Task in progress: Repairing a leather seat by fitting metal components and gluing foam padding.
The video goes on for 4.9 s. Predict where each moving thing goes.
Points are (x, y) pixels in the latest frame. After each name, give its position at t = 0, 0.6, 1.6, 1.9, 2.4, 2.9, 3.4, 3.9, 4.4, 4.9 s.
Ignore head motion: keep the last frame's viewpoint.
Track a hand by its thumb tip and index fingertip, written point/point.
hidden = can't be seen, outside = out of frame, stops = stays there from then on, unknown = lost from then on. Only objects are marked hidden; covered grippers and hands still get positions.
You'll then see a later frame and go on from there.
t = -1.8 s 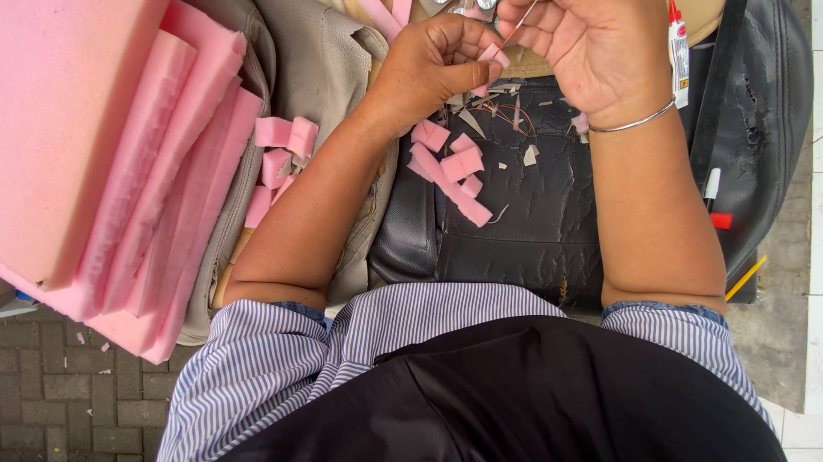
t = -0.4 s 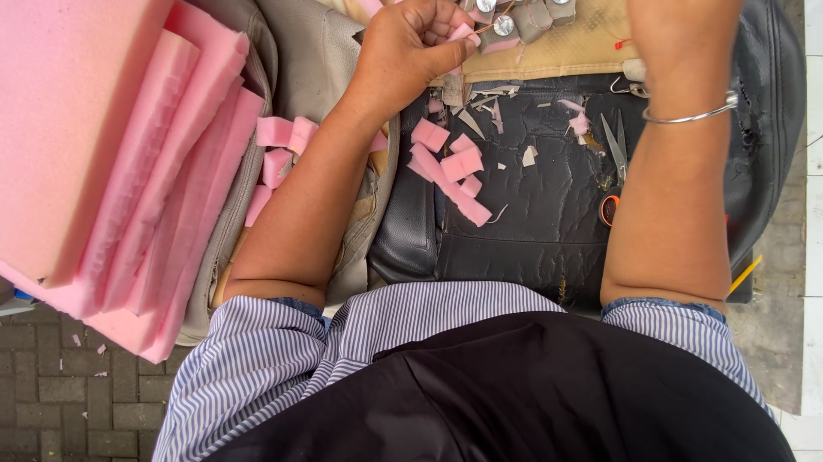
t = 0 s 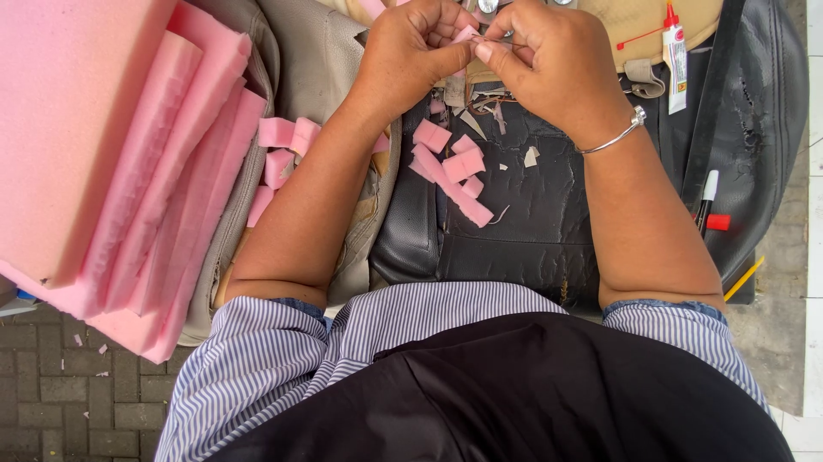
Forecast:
pink foam block with metal disc: (465, 36) (456, 21) (461, 27) (462, 24) (465, 19) (468, 24) (469, 27) (468, 25) (470, 25) (467, 18)
long metal needle: hidden hidden (491, 20) (499, 17) (520, 12) (508, 15) (506, 22) (505, 18) (502, 22) (489, 28)
left hand: (479, 44)/(474, 35) (460, 8)/outside (460, 3)/outside outside outside (458, 5)/(470, 3) (463, 7)/(473, 5) (462, 4)/(472, 2) (464, 5)/(472, 3) (463, 10)/outside
right hand: (481, 46)/(494, 43) outside/(648, 7) (528, 39)/(513, 25) (532, 39)/(515, 22) (556, 31)/(546, 28) (555, 30)/(542, 32) (549, 35)/(535, 38) (548, 36)/(532, 39) (538, 42)/(525, 34) (505, 50)/(508, 36)

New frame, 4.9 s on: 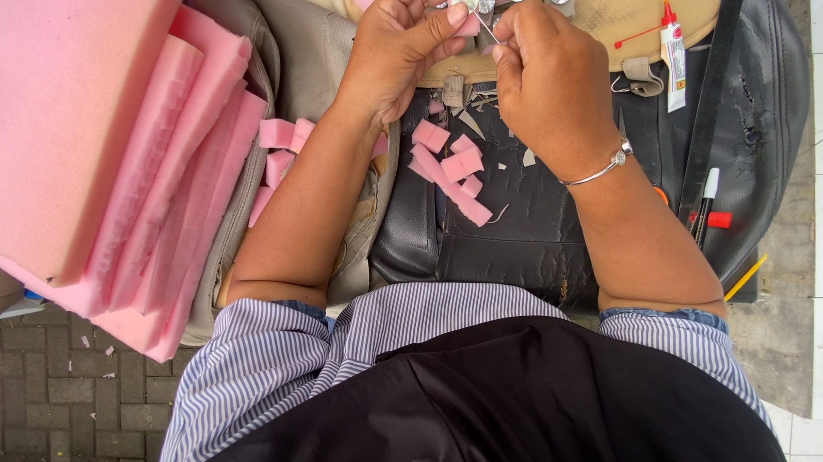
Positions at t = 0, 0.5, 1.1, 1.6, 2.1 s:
pink foam block with metal disc: (465, 21) (469, 24) (463, 16) (458, 7) (452, 5)
long metal needle: (487, 30) (482, 24) (476, 18) (471, 24) (469, 20)
left hand: (461, 13)/outside (468, 16)/(464, 1) (464, 6)/outside (457, 1)/outside outside
right hand: (504, 51)/(506, 38) (490, 38)/(494, 39) (489, 40)/(489, 31) (472, 44)/(482, 43) (479, 39)/(486, 54)

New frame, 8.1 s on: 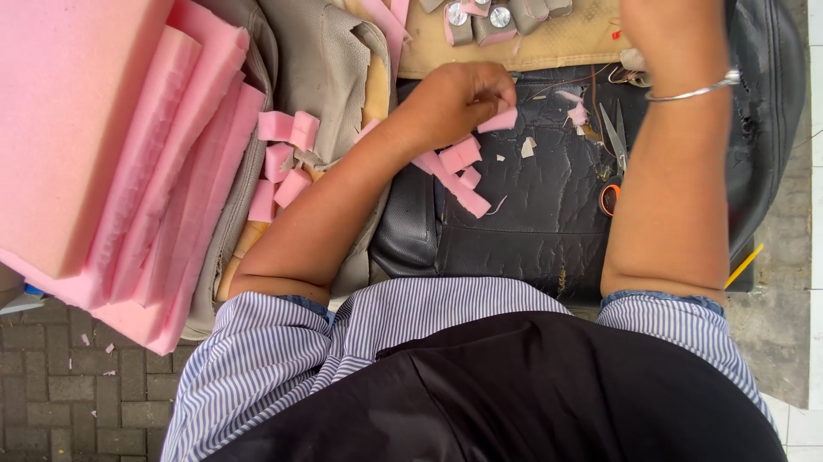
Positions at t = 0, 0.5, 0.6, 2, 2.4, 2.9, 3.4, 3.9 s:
red-capped glue tube: hidden (665, 49) (665, 49) (668, 33) (586, 28) (555, 30) (542, 43) (535, 45)
bunch of grey-backed foam blocks: (502, 17) (482, 31) (483, 35) (530, 167) (499, 139) stops
small pink foam piece: (498, 121) (483, 1) (474, 1) hidden hidden (518, 110) stops
left hand: (497, 106)/(514, 103) (465, 9)/(470, 8) outside (504, 164)/(527, 140) (511, 89)/(513, 125) (500, 36)/(504, 11) (473, 9)/(480, 0) (480, 15)/(475, 10)

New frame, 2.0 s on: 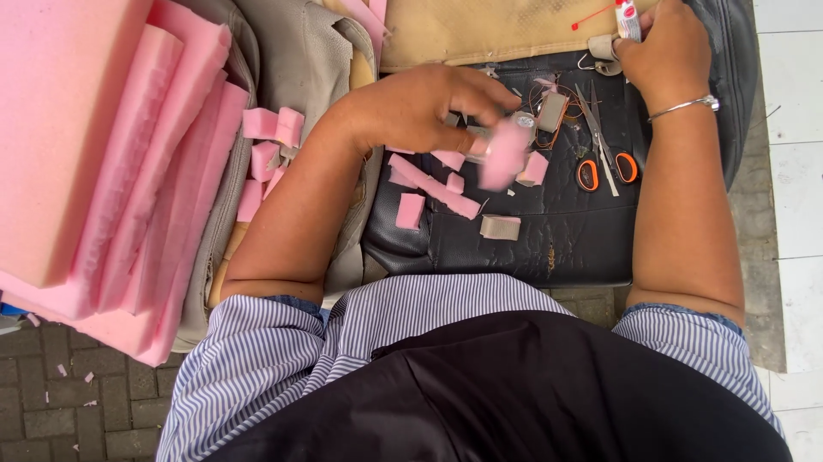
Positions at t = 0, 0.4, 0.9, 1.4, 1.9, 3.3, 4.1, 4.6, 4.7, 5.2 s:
red-capped glue tube: (628, 18) (550, 13) (521, 14) (510, 27) (504, 28) hidden (454, 50) (467, 53) (469, 53) (488, 34)
bunch of grey-backed foam blocks: (508, 141) (462, 110) stops
small pink foam piece: (400, 119) (400, 119) (400, 119) (400, 119) (400, 119) (405, 125) (408, 27) (410, 37) (410, 39) (399, 35)
left hand: (483, 148)/(503, 124) (484, 74)/(489, 111) (469, 25)/(472, 1) (441, 0)/outside (448, 5)/(444, 0) (394, 136)/(389, 122) (393, 53)/(392, 43) (398, 60)/(397, 60) (399, 62)/(399, 62) (395, 57)/(400, 55)
right hand: (621, 40)/(643, 32) (544, 0)/(541, 19) (523, 20)/(522, 13) (509, 34)/(507, 26) (508, 39)/(504, 27) (535, 3)/(546, 32) (472, 57)/(454, 35) (486, 50)/(452, 44) (486, 50)/(454, 44) (494, 49)/(492, 22)

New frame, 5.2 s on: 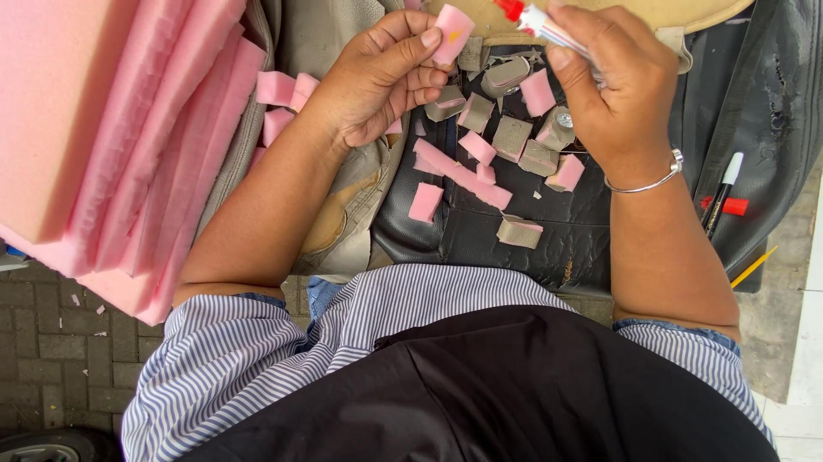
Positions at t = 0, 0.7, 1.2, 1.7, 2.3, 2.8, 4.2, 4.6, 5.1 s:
red-capped glue tube: (550, 30) (534, 36) (509, 40) (720, 30) (681, 119) stops
small pink foam piece: (450, 35) (446, 42) (447, 35) (432, 25) (414, 10) outside (497, 5) (503, 3) (502, 37)
small pink foam piece: (393, 127) (393, 127) (393, 127) (393, 127) (393, 127) (380, 108) (506, 15) (510, 18) (506, 47)
left hand: (436, 36)/(441, 33) (433, 39)/(444, 25) (430, 33)/(442, 27) (413, 20)/(420, 20) outside outside (502, 31)/outside (507, 38)/(496, 4) (499, 43)/(500, 30)
right hand: (552, 42)/(554, 9) (561, 28)/(539, 24) (532, 48)/(518, 30) (716, 5)/(705, 14) (444, 115)/(435, 82) (391, 107)/(381, 111) (522, 5)/(543, 0) (519, 27)/outside (498, 34)/(514, 30)

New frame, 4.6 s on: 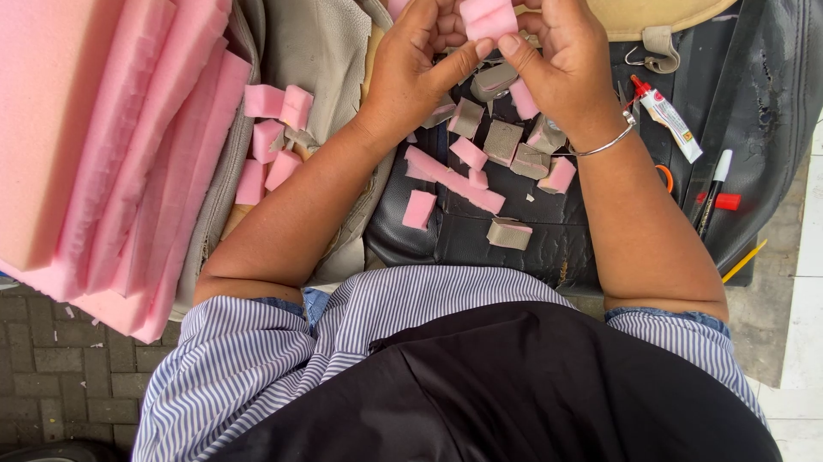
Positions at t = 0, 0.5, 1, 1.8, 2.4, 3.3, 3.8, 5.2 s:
red-capped glue tube: (667, 118) (667, 118) (667, 118) (598, 46) (544, 48) (608, 115) (628, 136) (746, 117)
small pink foam piece: (485, 9) (485, 42) hidden hidden hidden hidden hidden hidden
small pink foam piece: (491, 26) (489, 54) hidden hidden hidden hidden hidden hidden
orange-handled scissors: (635, 155) (635, 155) (635, 155) (635, 155) (635, 155) (635, 155) (639, 158) (746, 159)
left hand: (490, 43)/(478, 9) (483, 47)/(483, 35) (296, 62)/(334, 42) (518, 19)/outside (487, 20)/outside (490, 25)/(473, 44) (499, 27)/(475, 49) unknown
right hand: (501, 32)/outside (482, 38)/(497, 34) (686, 64)/(696, 56) (584, 45)/(604, 30) (548, 58)/(545, 32) (680, 48)/(668, 78) (620, 158)/(654, 131) (636, 79)/(631, 84)

